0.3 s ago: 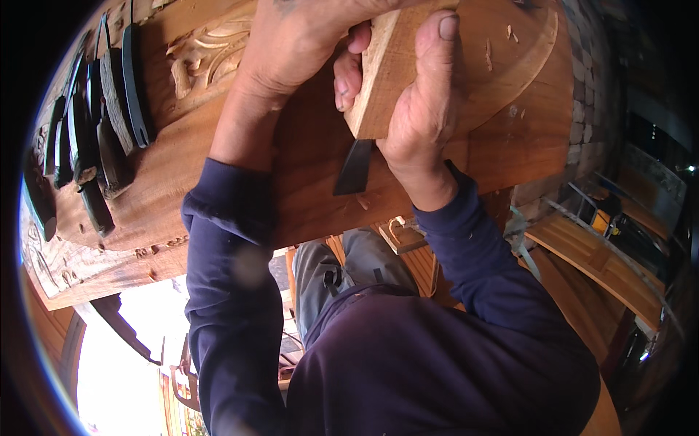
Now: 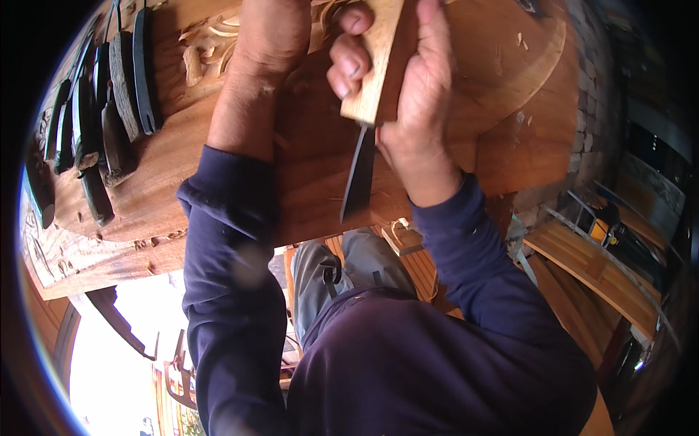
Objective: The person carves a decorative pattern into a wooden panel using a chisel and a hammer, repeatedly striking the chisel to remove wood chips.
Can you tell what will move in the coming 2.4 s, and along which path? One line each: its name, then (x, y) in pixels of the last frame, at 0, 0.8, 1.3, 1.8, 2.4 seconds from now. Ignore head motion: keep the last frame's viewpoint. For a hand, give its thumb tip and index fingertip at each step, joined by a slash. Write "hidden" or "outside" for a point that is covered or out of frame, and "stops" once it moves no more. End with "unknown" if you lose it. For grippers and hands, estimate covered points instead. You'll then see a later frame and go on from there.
wooden block mallet: (382, 57) (372, 55) (369, 55) (331, 54) (350, 65)
flat chisel with dark flared blade: (358, 180) (349, 167) (341, 162) (324, 170) (313, 177)
right hand: outside (438, 2)/(349, 6) outside outside (438, 14)/(328, 32)

